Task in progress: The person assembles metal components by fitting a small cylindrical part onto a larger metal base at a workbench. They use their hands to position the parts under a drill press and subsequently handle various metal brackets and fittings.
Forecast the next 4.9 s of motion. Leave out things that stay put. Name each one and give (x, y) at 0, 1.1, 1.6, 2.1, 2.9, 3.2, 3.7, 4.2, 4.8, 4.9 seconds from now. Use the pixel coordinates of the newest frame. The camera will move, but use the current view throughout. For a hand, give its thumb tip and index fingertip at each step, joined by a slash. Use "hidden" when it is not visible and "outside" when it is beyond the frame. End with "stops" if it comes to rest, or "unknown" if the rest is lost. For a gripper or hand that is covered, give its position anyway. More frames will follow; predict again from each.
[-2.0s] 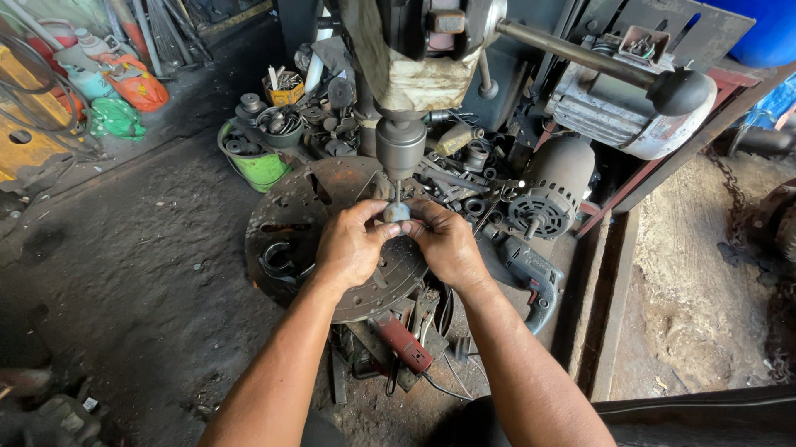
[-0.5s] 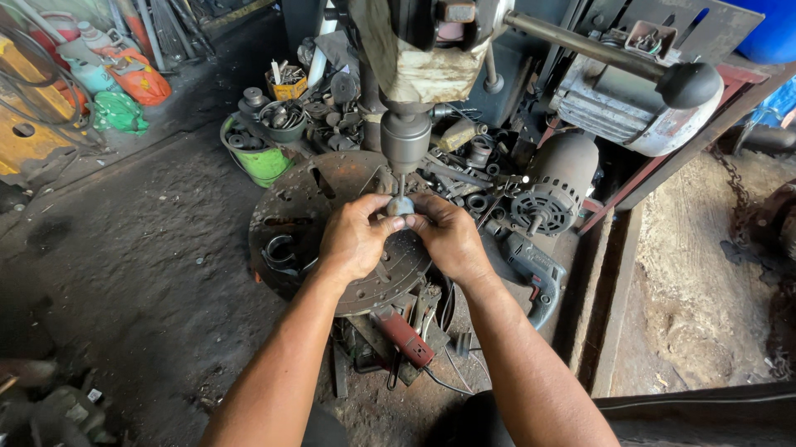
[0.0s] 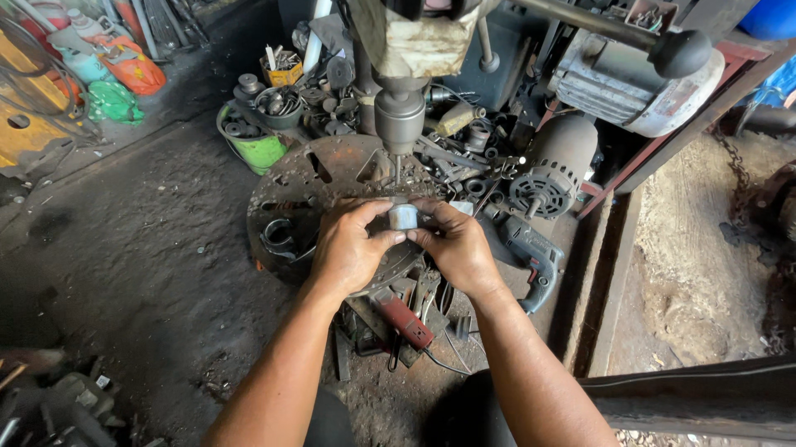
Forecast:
white cylindrical bushing: (403, 217) (440, 286) (424, 258) (401, 205) (398, 188) stops
left hand: (401, 237)/(393, 208) (427, 302)/(440, 267) (426, 282)/(415, 244) (405, 224)/(395, 199) (404, 203)/(393, 185) stops
right hand: (404, 232)/(407, 202) (483, 244)/(438, 259) (428, 282)/(435, 239) (404, 224)/(413, 201) (404, 200)/(405, 184) stops

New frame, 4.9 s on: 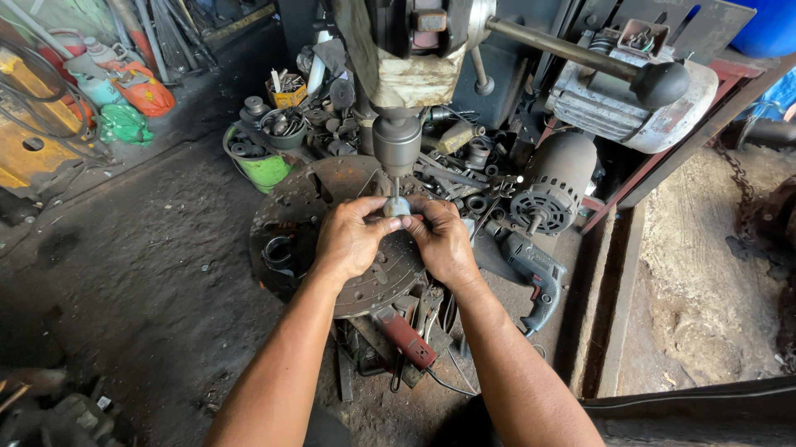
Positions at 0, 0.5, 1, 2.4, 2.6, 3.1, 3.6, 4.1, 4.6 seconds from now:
white cylindrical bushing: (397, 206) (396, 205) (395, 205) (394, 201) (396, 200) (397, 204) (396, 208) (397, 210) (416, 267)
left hand: (401, 222)/(394, 204) (402, 220)/(396, 202) (404, 217)/(395, 200) (401, 215)/(392, 196) (403, 214)/(391, 196) (402, 218)/(391, 199) (401, 223)/(392, 204) (405, 226)/(395, 205) (421, 288)/(428, 251)
right hand: (401, 219)/(404, 207) (398, 218)/(404, 204) (399, 216)/(404, 202) (399, 212)/(403, 198) (400, 211)/(404, 198) (398, 214)/(404, 200) (399, 219)/(405, 208) (402, 220)/(406, 209) (420, 261)/(415, 248)

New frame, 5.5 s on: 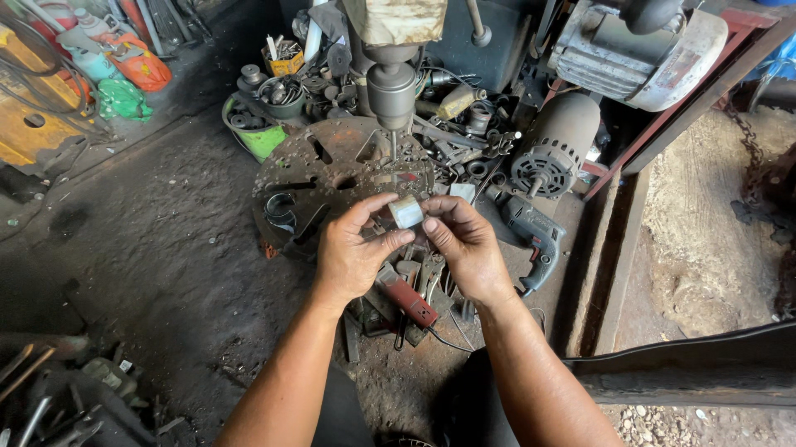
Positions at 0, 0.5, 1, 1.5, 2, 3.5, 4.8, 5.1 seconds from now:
white cylindrical bushing: (405, 211) (413, 207) (413, 206) (404, 209) (405, 207) (394, 161) stops
left hand: (417, 237)/(398, 195) (415, 227)/(397, 195) (407, 218)/(400, 213) (407, 227)/(398, 201) (401, 220)/(393, 207) (392, 174)/(386, 152) stops
right hand: (427, 219)/(422, 208) (418, 226)/(422, 218) (422, 221)/(417, 221) (416, 216)/(412, 197) (404, 224)/(407, 188) (397, 174)/(403, 153) stops

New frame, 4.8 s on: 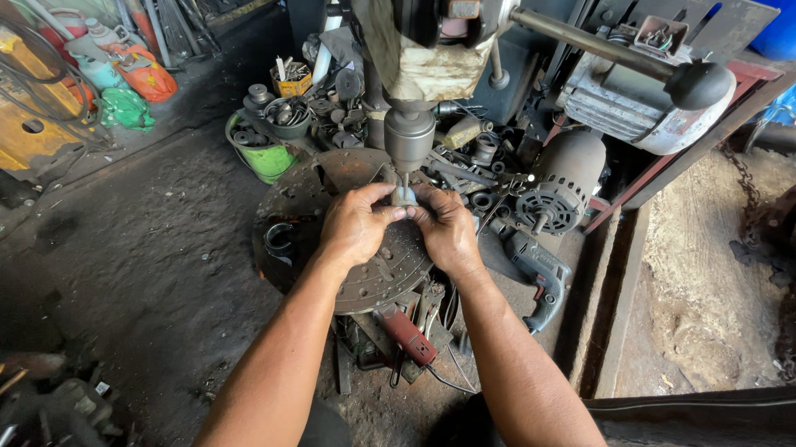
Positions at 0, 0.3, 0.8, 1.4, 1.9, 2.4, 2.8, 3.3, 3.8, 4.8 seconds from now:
white cylindrical bushing: (403, 196) (404, 198) (403, 199) (404, 203) (404, 203) (404, 200) (404, 199) (403, 197) (419, 239) (428, 314)
left hand: (404, 211)/(399, 191) (403, 212)/(399, 191) (403, 213)/(399, 192) (403, 217)/(399, 196) (405, 219)/(397, 197) (404, 214)/(399, 194) (405, 213)/(402, 193) (400, 209)/(396, 189) (389, 254)/(386, 250) (478, 127)/(462, 9)
right hand: (406, 209)/(412, 191) (406, 208)/(411, 191) (406, 210)/(411, 193) (407, 216)/(412, 200) (405, 217)/(413, 201) (406, 212)/(411, 196) (405, 210)/(410, 197) (406, 210)/(413, 196) (417, 256)/(431, 234) (437, 315)/(431, 309)

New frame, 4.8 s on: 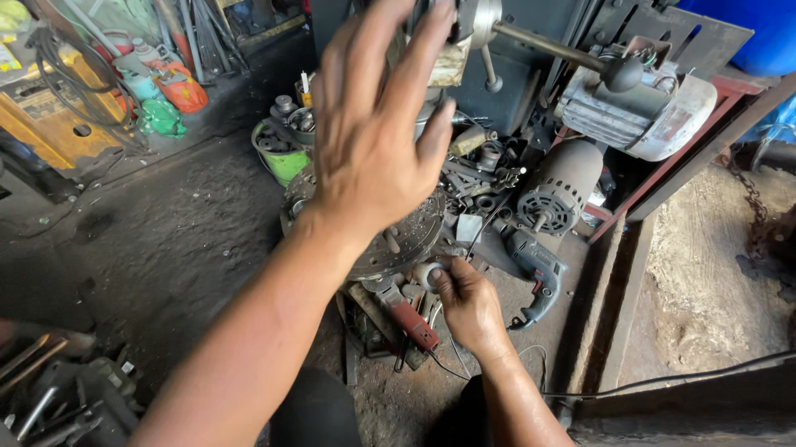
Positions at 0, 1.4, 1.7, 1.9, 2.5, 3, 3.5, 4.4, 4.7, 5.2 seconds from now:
white cylindrical bushing: (428, 274) (458, 409) (436, 422) (427, 356) (442, 341) (448, 344) (451, 343) (447, 346) (445, 344) (434, 339)
dark metal ring bracket: hidden (301, 211) (301, 222) (336, 259) (413, 344) (419, 349) (423, 352) (419, 348) stops
left hand: (459, 96)/(442, 10) (313, 223)/(300, 195) (314, 236)/(302, 206) (339, 277)/(333, 248) (410, 369)/(401, 325) (422, 375)/(407, 327) (427, 378)/(413, 330) (429, 377)/(414, 325) (431, 376)/(417, 324) (429, 370)/(413, 324)
right hand: (435, 275)/(431, 271) (478, 394)/(468, 372) (453, 432)/(442, 396) (431, 383)/(443, 336) (445, 365)/(450, 356) (455, 364)/(452, 357) (458, 365)/(456, 357) (448, 374)/(446, 351) (446, 362)/(440, 350) (442, 361)/(442, 338)

